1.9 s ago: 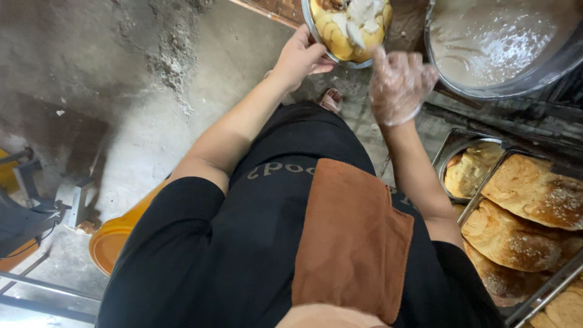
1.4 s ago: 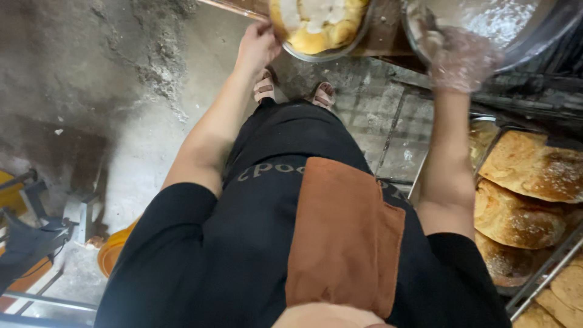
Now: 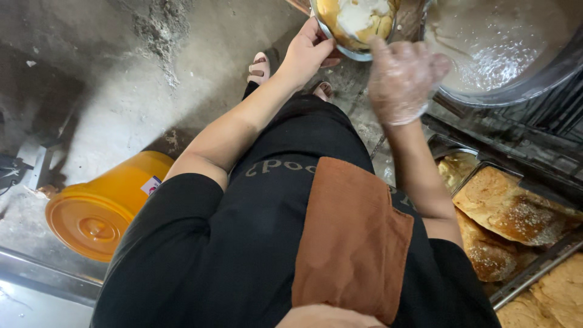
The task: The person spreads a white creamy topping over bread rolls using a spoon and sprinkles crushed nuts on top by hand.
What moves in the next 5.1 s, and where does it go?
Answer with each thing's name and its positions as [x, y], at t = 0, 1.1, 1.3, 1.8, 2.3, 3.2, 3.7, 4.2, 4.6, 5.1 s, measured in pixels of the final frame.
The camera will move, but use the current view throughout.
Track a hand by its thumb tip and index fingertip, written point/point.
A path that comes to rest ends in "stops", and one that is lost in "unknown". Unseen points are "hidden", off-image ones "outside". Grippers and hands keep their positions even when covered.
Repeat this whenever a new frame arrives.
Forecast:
round metal pan of bread rolls: [354, 13] [330, 15] [339, 15] outside outside outside outside outside outside outside
metal spoon: [369, 35] [428, 41] [408, 29] outside [359, 29] [436, 3] outside [403, 11] [459, 50] [432, 37]
left hand: [334, 37]/[333, 31] [305, 28]/[306, 20] [308, 20]/[310, 14] [305, 21]/[307, 0] [316, 22]/[320, 6] [322, 17]/[323, 6] [339, 20]/[341, 3] [338, 21]/[342, 3] [308, 20]/[309, 8] [333, 31]/[337, 20]
right hand: [393, 43]/[385, 38] [434, 63]/[434, 50] [402, 23]/[402, 6] [374, 25]/outside [373, 48]/[373, 45] [439, 28]/[442, 13] [418, 18]/[408, 18] [438, 29]/[437, 22] [460, 72]/[461, 63] [439, 57]/[435, 46]

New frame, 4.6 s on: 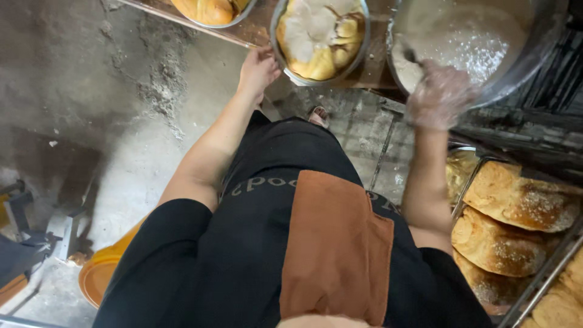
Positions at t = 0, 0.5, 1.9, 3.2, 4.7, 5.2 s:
metal spoon: [413, 57] [384, 52] [336, 41] [336, 53] [328, 51] [326, 56]
left hand: [275, 61]/[274, 51] [296, 67]/[298, 56] [285, 54]/[288, 45] [300, 61]/[301, 53] [298, 61]/[299, 55] [302, 63]/[304, 53]
right hand: [420, 76]/[418, 67] [395, 67]/[389, 59] [357, 50]/[357, 51] [362, 69]/[354, 69] [354, 63]/[348, 58] [354, 70]/[339, 61]

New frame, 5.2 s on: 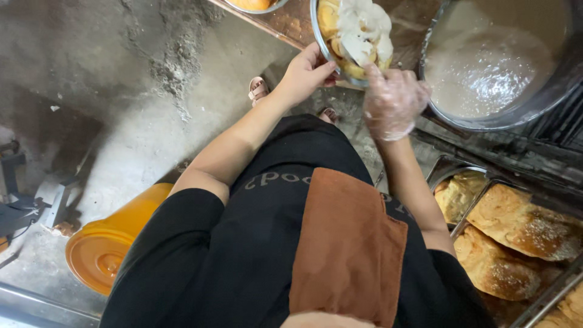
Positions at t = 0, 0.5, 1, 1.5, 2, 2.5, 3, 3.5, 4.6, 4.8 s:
round metal pan of bread rolls: [352, 34] [352, 38] [356, 38] [357, 38] [352, 45] [355, 37] [357, 41] [359, 43] [352, 37] [351, 41]
metal spoon: [362, 60] [415, 61] [419, 64] [380, 44] [370, 50] [445, 56] [384, 47] [362, 49] [372, 61] [371, 76]
left hand: [334, 63]/[338, 54] [305, 52]/[304, 43] [322, 65]/[326, 56] [330, 57]/[335, 46] [321, 55]/[326, 47] [308, 64]/[309, 53] [333, 68]/[337, 59] [336, 69]/[339, 61] [329, 59]/[330, 51] [329, 59]/[330, 51]
right hand: [387, 78]/[374, 67] [419, 82]/[413, 69] [431, 80]/[420, 75] [389, 69]/[382, 59] [397, 66]/[386, 59] [463, 73]/[457, 65] [412, 63]/[399, 53] [382, 72]/[375, 58] [403, 80]/[386, 66] [390, 82]/[375, 76]

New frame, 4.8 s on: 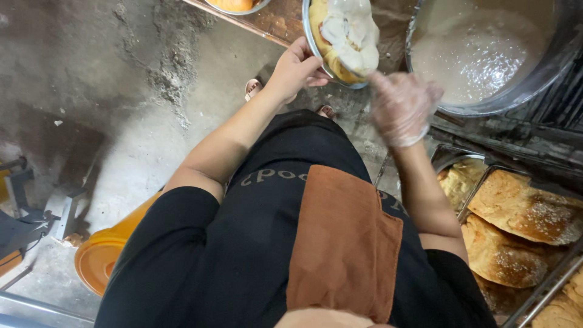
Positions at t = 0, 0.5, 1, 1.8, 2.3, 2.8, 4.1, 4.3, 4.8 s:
round metal pan of bread rolls: [342, 35] [333, 32] [340, 28] outside outside outside outside stops
metal spoon: [361, 69] [351, 27] [487, 82] [552, 116] [552, 116] [552, 116] hidden hidden hidden
left hand: [321, 55]/[321, 46] [301, 54]/[303, 45] [301, 52]/[301, 47] [300, 32]/[310, 3] [284, 47]/[287, 17] [320, 10]/outside [313, 14]/outside [313, 12]/outside [316, 10]/outside
right hand: [383, 74]/[367, 69] [373, 49]/[364, 36] [507, 94]/[500, 110] outside outside outside outside outside outside

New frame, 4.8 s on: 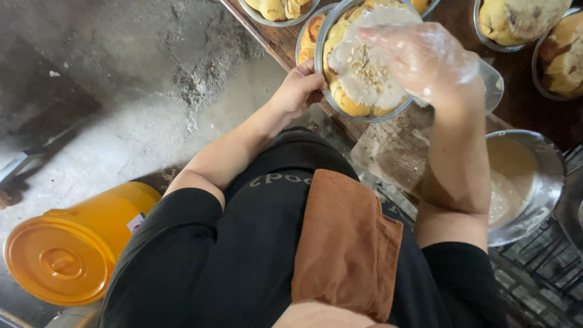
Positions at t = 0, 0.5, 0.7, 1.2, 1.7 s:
round metal pan of bread rolls: [371, 57] [364, 57] [363, 54] [369, 35] [357, 22]
left hand: [326, 81]/[330, 71] [316, 84]/[323, 68] [315, 84]/[321, 70] [324, 68]/[329, 55] [312, 61]/[316, 46]
right hand: [379, 51]/[361, 37] [462, 65]/[477, 65] [447, 71]/[460, 69] [449, 27]/[448, 28] outside

